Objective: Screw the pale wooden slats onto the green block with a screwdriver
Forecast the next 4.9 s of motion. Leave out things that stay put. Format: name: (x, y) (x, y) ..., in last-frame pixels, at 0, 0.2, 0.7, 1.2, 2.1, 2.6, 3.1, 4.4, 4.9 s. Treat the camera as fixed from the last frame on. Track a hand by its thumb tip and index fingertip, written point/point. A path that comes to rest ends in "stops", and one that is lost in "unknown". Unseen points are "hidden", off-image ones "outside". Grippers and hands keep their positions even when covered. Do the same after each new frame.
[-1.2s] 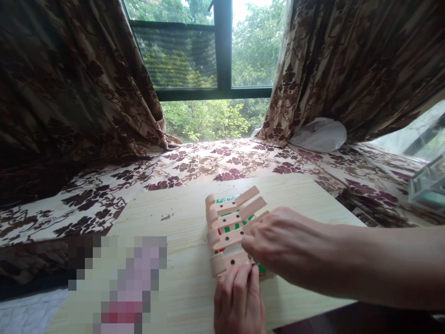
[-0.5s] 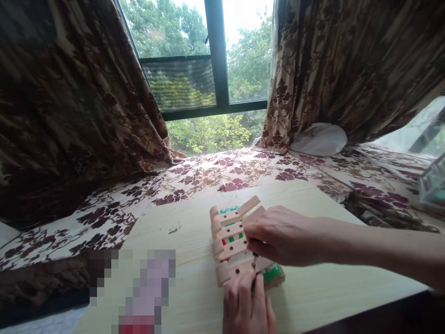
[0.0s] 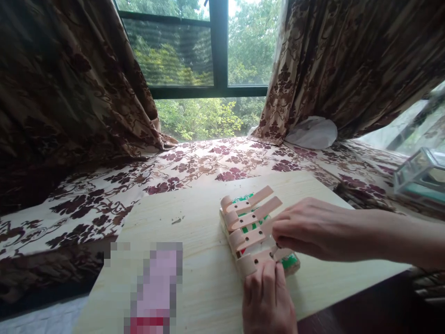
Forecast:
black-handled screwdriver: (276, 248) (279, 240) (283, 245) (284, 245) (284, 246) hidden hidden (283, 246) (287, 249)
left hand: (278, 282)/(282, 266) (278, 282)/(282, 267) (276, 278)/(283, 266) (278, 279)/(283, 266) (276, 279)/(283, 264) (280, 286)/(281, 269) (286, 289)/(282, 268) stops
right hand: (283, 242)/(294, 247) (276, 229)/(289, 232) (290, 242)/(300, 249) (304, 254)/(312, 265) (292, 244)/(297, 245) (292, 248)/(299, 257) (291, 245)/(301, 256) (293, 245)/(301, 249) (299, 244)/(304, 251)

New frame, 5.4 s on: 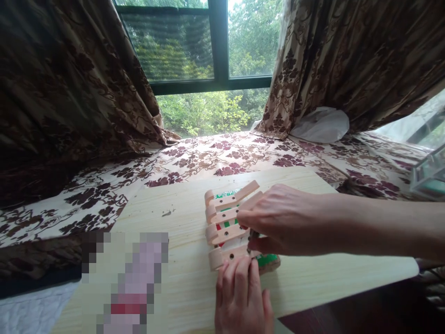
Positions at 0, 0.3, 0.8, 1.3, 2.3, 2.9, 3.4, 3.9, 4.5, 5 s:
black-handled screwdriver: (252, 236) (250, 247) (251, 246) (252, 246) (251, 236) (250, 239) (250, 243) (249, 245) (270, 228) (284, 218)
green block with wooden slats: (238, 230) (239, 230) (239, 230) (239, 230) (239, 230) (239, 230) (239, 230) (238, 230) (239, 231) (244, 237)
right hand: (255, 239)/(259, 234) (256, 246)/(267, 250) (263, 244)/(269, 253) (263, 245)/(267, 250) (255, 236)/(263, 238) (250, 236)/(259, 238) (253, 240)/(263, 243) (261, 241)/(267, 247) (262, 244)/(269, 252) (289, 224)/(286, 224)

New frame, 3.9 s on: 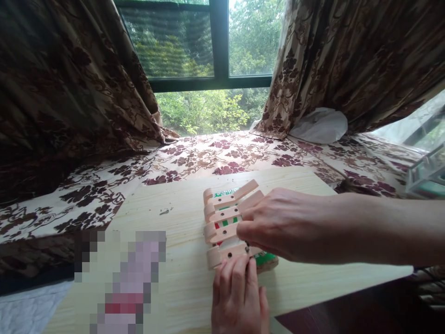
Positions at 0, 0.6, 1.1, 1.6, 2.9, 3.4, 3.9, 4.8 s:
black-handled screwdriver: (248, 244) (269, 227) (283, 217) (282, 231) hidden (297, 231) (279, 230) (274, 246)
green block with wooden slats: (237, 229) (238, 230) (243, 236) (241, 235) (241, 233) stops
small metal screw: hidden hidden hidden hidden hidden (205, 212) (230, 247) hidden
left hand: (259, 283)/(257, 261) (259, 286)/(256, 261) (225, 301)/(218, 285) (232, 274)/(214, 248) (173, 210)/(167, 205) (198, 220)/(205, 210) (225, 252)/(235, 250) (235, 247)/(236, 262)
right hand: (260, 240)/(266, 246) (261, 243)/(268, 251) (288, 224)/(285, 223) (279, 248)/(266, 231) unknown

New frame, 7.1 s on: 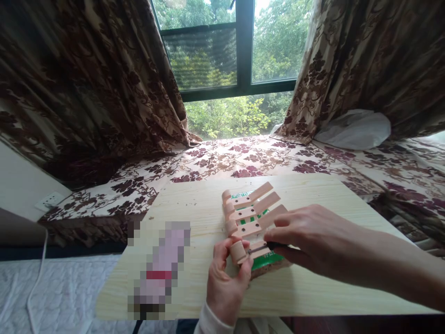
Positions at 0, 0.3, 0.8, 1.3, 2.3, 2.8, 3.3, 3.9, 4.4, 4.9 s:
black-handled screwdriver: (268, 246) (270, 243) (271, 241) hidden (259, 246) (258, 245) (256, 245) (257, 245) (257, 243) (257, 241)
left hand: (247, 256)/(240, 242) (247, 255)/(241, 243) (251, 251)/(248, 249) (252, 251)/(250, 249) (250, 251)/(250, 248) (251, 253)/(249, 249) (248, 253)/(250, 244) (254, 253)/(251, 249) stops

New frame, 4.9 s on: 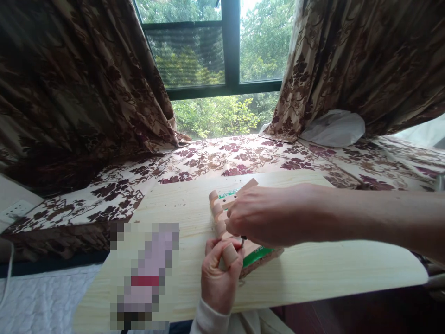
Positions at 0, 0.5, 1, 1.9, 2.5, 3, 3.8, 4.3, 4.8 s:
black-handled screwdriver: (243, 238) (241, 236) (243, 236) (243, 232) (243, 232) (245, 233) (245, 237) (244, 228) (248, 228)
small metal screw: hidden hidden hidden hidden hidden (244, 248) (244, 247) (239, 238) (238, 237)
left hand: (243, 248)/(240, 247) (241, 248)/(239, 247) (240, 253)/(236, 244) (243, 249)/(237, 243) (244, 248)/(241, 246) (243, 255)/(237, 245) (250, 303)/(245, 271) unknown
right hand: (250, 230)/(254, 237) (249, 228)/(254, 234) (241, 241)/(247, 233) (246, 237)/(252, 233) (246, 234)/(251, 231) (249, 232)/(252, 231) (250, 233)/(255, 234) (252, 229)/(263, 230) (255, 226)/(264, 235)

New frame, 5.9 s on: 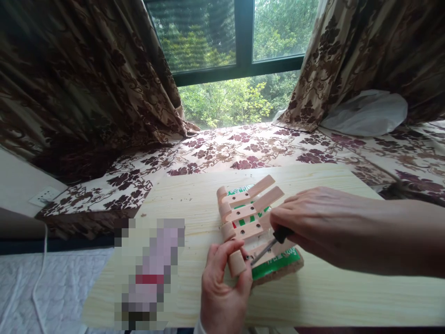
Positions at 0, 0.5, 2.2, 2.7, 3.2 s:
black-handled screwdriver: (276, 239) (263, 276) (295, 260) (266, 275) (265, 282)
small metal screw: (250, 262) hidden (266, 243) hidden hidden
right hand: (291, 231)/(297, 242) (260, 264)/(260, 270) (277, 246)/(280, 253) (253, 263)/(264, 261) (253, 276)/(264, 266)

